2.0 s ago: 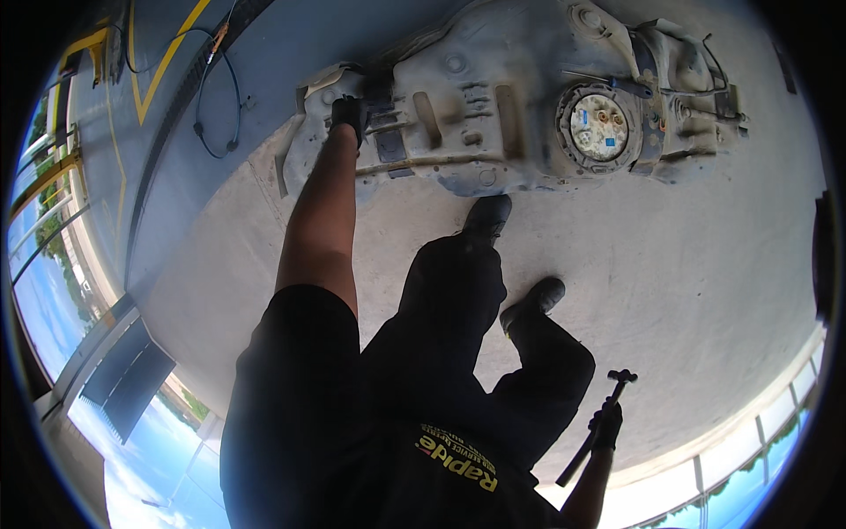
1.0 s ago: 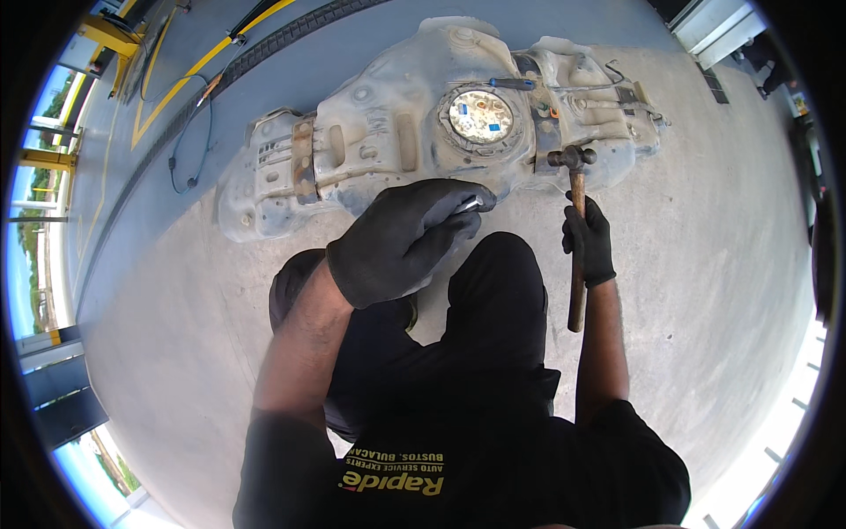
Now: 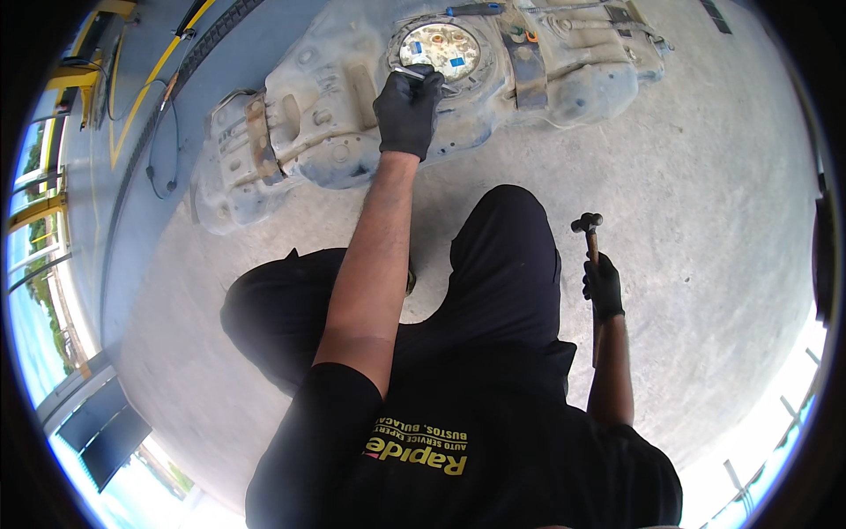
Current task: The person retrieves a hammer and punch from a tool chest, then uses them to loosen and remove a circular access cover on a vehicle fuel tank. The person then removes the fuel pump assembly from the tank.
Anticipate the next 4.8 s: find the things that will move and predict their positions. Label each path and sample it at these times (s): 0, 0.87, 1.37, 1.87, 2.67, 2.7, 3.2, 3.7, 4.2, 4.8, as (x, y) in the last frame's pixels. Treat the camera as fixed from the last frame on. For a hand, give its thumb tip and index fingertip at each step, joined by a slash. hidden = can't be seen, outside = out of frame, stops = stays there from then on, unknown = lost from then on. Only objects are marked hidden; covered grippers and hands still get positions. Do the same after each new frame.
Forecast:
ball-peen hammer with wooden handle: (594, 258) (590, 225) (597, 239) (625, 168) (543, 47) (551, 46) (558, 57) (560, 69) (553, 79) (563, 85)
slim steel punch: (412, 74) (409, 80) outside outside (474, 2) (474, 1) (478, 0) (481, 4) hidden hidden
left hand: (439, 79)/(427, 74) (437, 75)/(432, 71) outside (455, 14)/outside (461, 10)/(462, 10) (461, 11)/(462, 11) (463, 0)/outside (459, 9)/(451, 4) stops
right hand: (587, 262)/(587, 254) (584, 235)/(583, 224) (591, 250)/(593, 238) (625, 148)/(616, 136) (539, 10)/(531, 15) (544, 6)/(536, 12) (557, 15)/(545, 13) (552, 25)/(537, 22) (543, 36)/(532, 35) (559, 34)/(545, 29)

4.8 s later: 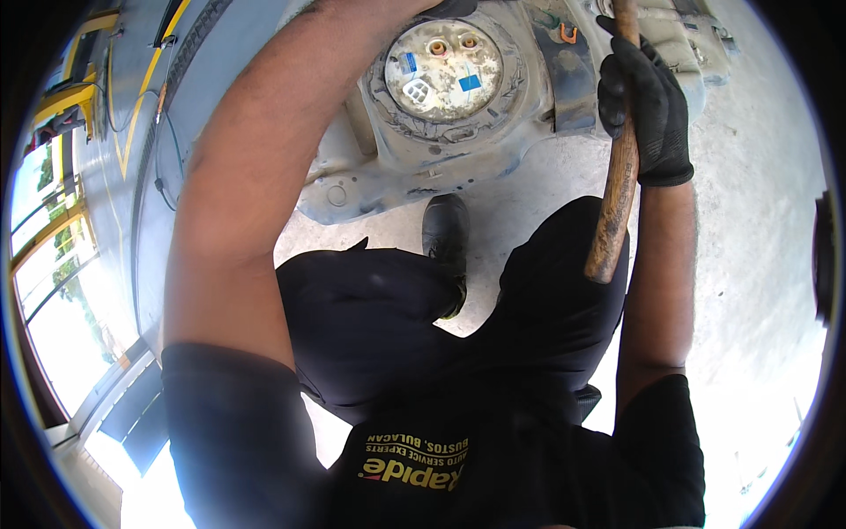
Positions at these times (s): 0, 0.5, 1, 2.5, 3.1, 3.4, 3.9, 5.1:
ball-peen hammer with wooden handle: (627, 122) (618, 130) (607, 123) (619, 109) (620, 112) (631, 102) (613, 121) (621, 238)
left hand: outside outside outside outside outside outside outside (445, 51)/(418, 40)
right hand: (628, 45)/(604, 29) (612, 45)/(583, 27) (598, 44)/(578, 36) (646, 42)/(622, 22) (636, 39)/(608, 23) (656, 32)/(626, 10) (616, 38)/(583, 29) (615, 244)/(618, 248)

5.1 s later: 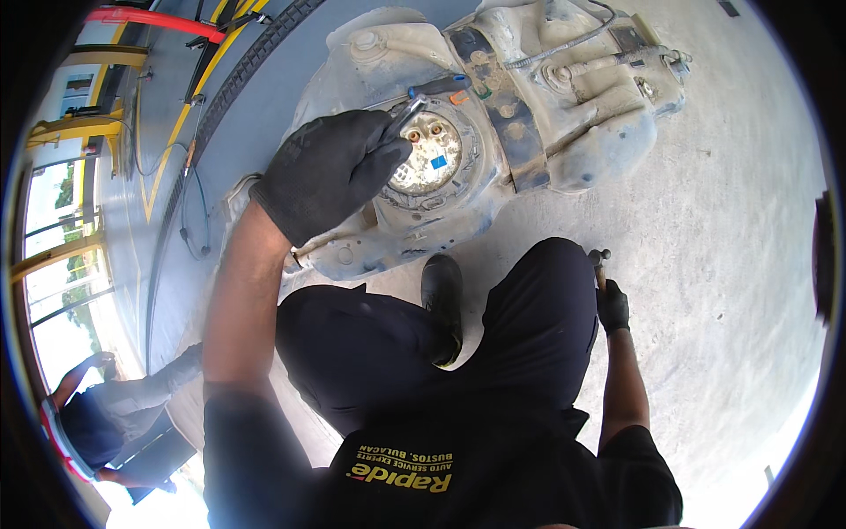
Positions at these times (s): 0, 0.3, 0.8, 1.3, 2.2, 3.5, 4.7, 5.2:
ball-peen hammer with wooden handle: (601, 278) (599, 303) (599, 303) (599, 303) hidden (598, 282) (521, 163) (536, 163)
slim steel punch: (404, 116) (405, 237) (384, 310) (424, 308) (468, 340) (393, 53) (448, 78) (455, 79)
small orange plastic clip: (457, 98) (457, 98) hidden hidden (378, 150) (361, 201) stops
left hand: (398, 150)/(382, 143) (402, 258)/(382, 248) (373, 328)/(359, 318) (402, 329)/(396, 315) (428, 350)/(428, 339) (405, 72)/(393, 74) (431, 93)/(448, 84) (434, 94)/(452, 84)
right hand: (598, 285)/(602, 288) (604, 198)/(603, 187) (462, 99)/(441, 89) (500, 89)/(495, 75) (366, 160)/(377, 152) (600, 293)/(609, 286) (517, 145)/(532, 102) (543, 123)/(567, 94)

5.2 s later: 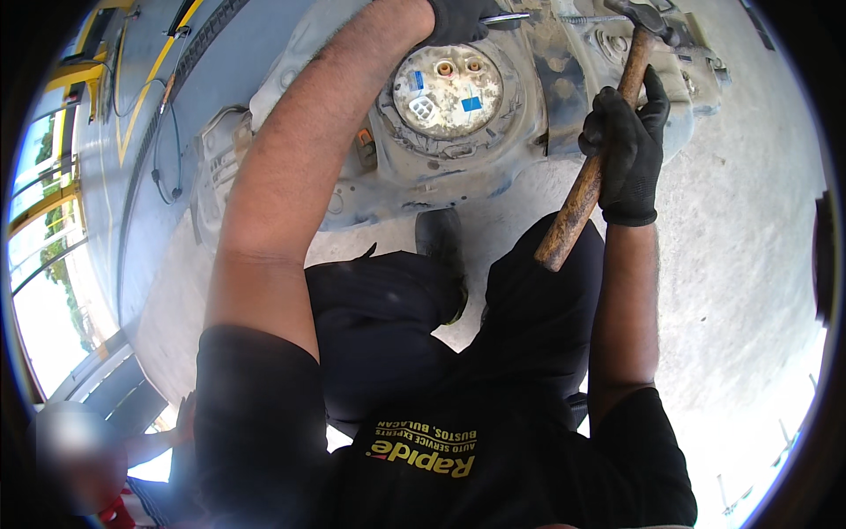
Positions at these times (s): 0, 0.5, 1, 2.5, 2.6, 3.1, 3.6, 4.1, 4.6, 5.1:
ball-peen hammer with wooden handle: (608, 132) (579, 140) (613, 145) (571, 158) (582, 156) (572, 159) (604, 166) (593, 155) (587, 154) (622, 116)
slim steel punch: (502, 19) (499, 22) hidden hidden hidden hidden hidden hidden hidden (308, 16)
left hand: (476, 29)/(497, 23) (474, 32)/(504, 20) (473, 30)/(502, 18) (477, 32)/(503, 18) (471, 34)/(497, 21) (470, 33)/(491, 22) (470, 32)/(491, 18) (472, 34)/(492, 17) (474, 26)/(473, 17) (315, 45)/(310, 40)
right hand: (609, 90)/(634, 69) (568, 116)/(589, 79) (613, 102)/(642, 81) (556, 126)/(576, 84) (569, 124)/(591, 86) (558, 117)/(575, 79) (602, 104)/(636, 74) (578, 121)/(605, 84) (571, 129)/(601, 91) (590, 91)/(604, 60)

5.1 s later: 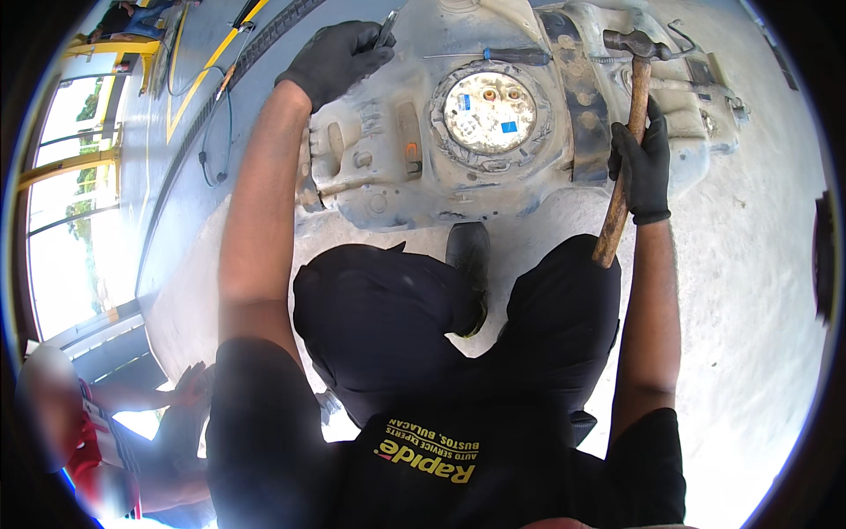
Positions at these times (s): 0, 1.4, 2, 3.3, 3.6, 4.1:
ball-peen hammer with wooden handle: (633, 139) (616, 144) (576, 181) (485, 396) (436, 300) (433, 307)
slim steel punch: (385, 30) (435, 170) (470, 174) (469, 168) (481, 168) (484, 158)
left hand: (388, 56)/(383, 52) (468, 164)/(463, 157) (500, 173)/(497, 160) (501, 171)/(503, 162) (514, 171)/(514, 163) (517, 168)/(515, 161)
right hand: (616, 125)/(631, 99) (600, 129)/(605, 110) (565, 200)/(580, 150) (477, 408)/(507, 397) (437, 320)/(451, 291) (426, 313)/(431, 272)

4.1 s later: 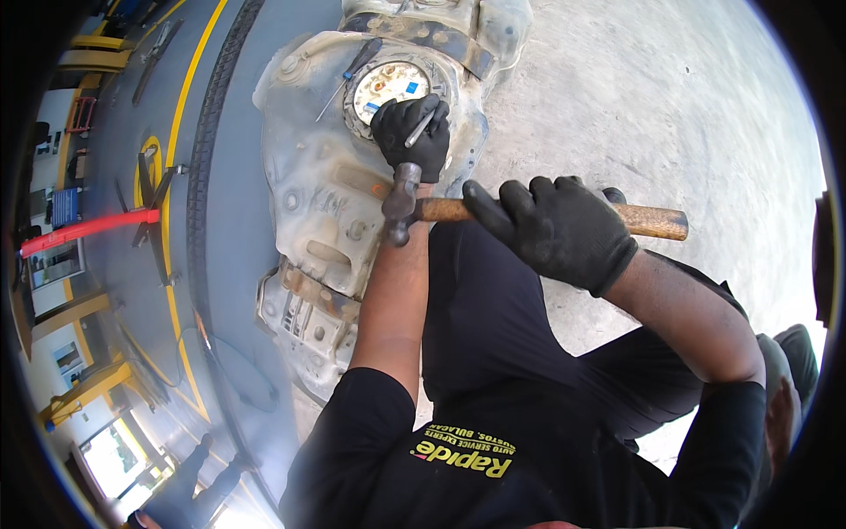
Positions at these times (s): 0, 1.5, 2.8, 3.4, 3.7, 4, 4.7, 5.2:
ball-peen hammer with wooden handle: (516, 213) (505, 208) (484, 234) (482, 257) (530, 261) (627, 237) (554, 225) (537, 216)
slim steel punch: (420, 127) (429, 123) (424, 140) (419, 141) (421, 140) (431, 164) (441, 146) (444, 149)
left hand: (442, 108)/(437, 104) (441, 106)/(435, 105) (436, 110)/(435, 107) (436, 109)/(432, 107) (441, 113)/(434, 106) (446, 133)/(443, 125) (448, 118)/(449, 111) (451, 117)/(451, 114)
right hand: (518, 227)/(483, 192) (515, 227)/(468, 197) (507, 237)/(467, 206) (506, 238)/(471, 212) (555, 257)/(521, 231) (639, 260)/(625, 214) (567, 223)/(531, 197) (538, 214)/(505, 196)

